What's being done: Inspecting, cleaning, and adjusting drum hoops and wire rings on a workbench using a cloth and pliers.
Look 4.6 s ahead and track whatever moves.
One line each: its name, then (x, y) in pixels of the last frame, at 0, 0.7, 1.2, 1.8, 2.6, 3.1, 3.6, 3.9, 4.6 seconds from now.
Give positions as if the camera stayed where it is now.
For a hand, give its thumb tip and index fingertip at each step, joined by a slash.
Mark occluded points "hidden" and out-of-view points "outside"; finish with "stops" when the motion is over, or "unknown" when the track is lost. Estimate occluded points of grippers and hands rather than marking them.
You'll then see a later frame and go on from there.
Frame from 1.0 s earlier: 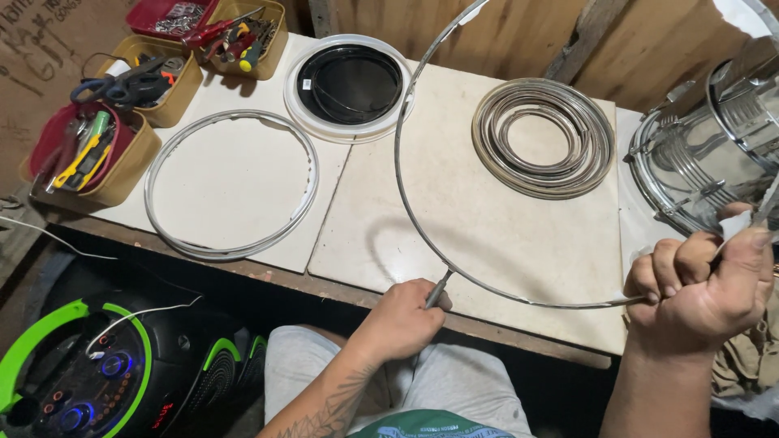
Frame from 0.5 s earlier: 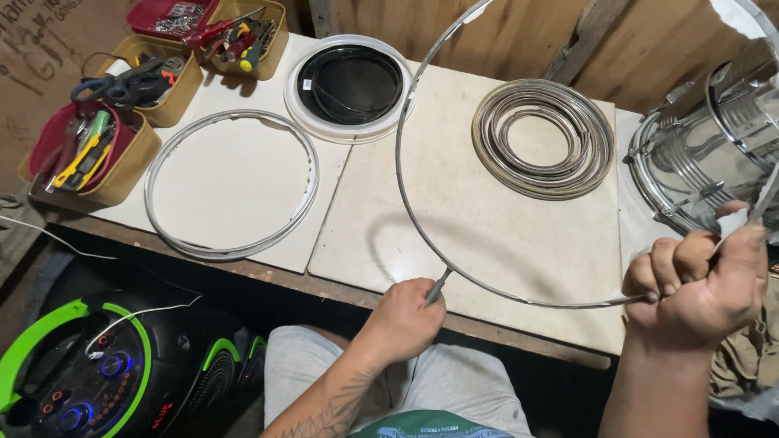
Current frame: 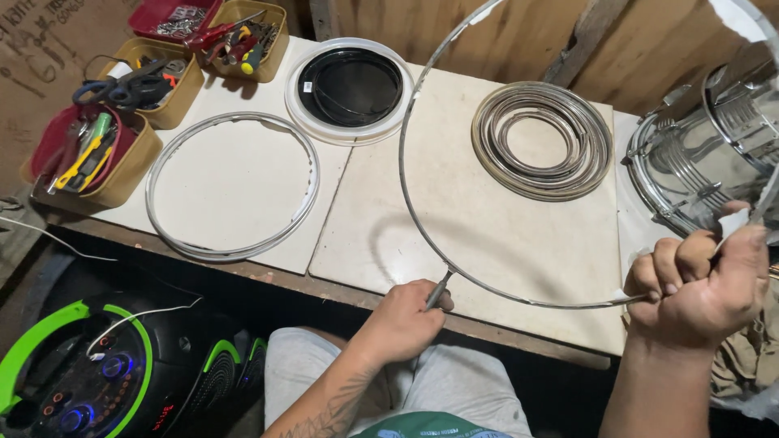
left hand: (431, 313)/(451, 310) (434, 314)/(436, 325) (436, 309)/(432, 323) (432, 315)/(448, 319) (435, 321)/(451, 320) (437, 320)/(454, 321) (438, 313)/(432, 325) (436, 316)/(431, 327) (438, 318)/(455, 318)
right hand: (757, 229)/(732, 206) (744, 230)/(723, 208) (745, 235)/(710, 214) (747, 228)/(719, 209) (745, 231)/(722, 210) (745, 235)/(718, 211) (741, 237)/(713, 210) (743, 221)/(714, 205) (741, 235)/(712, 212)

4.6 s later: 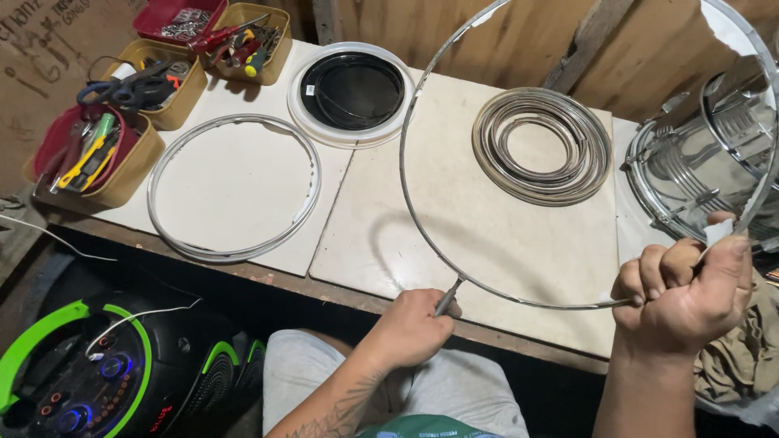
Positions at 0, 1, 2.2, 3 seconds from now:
left hand: (440, 321)/(457, 321) (443, 314)/(436, 329) (447, 320)/(454, 332) (446, 324)/(466, 325)

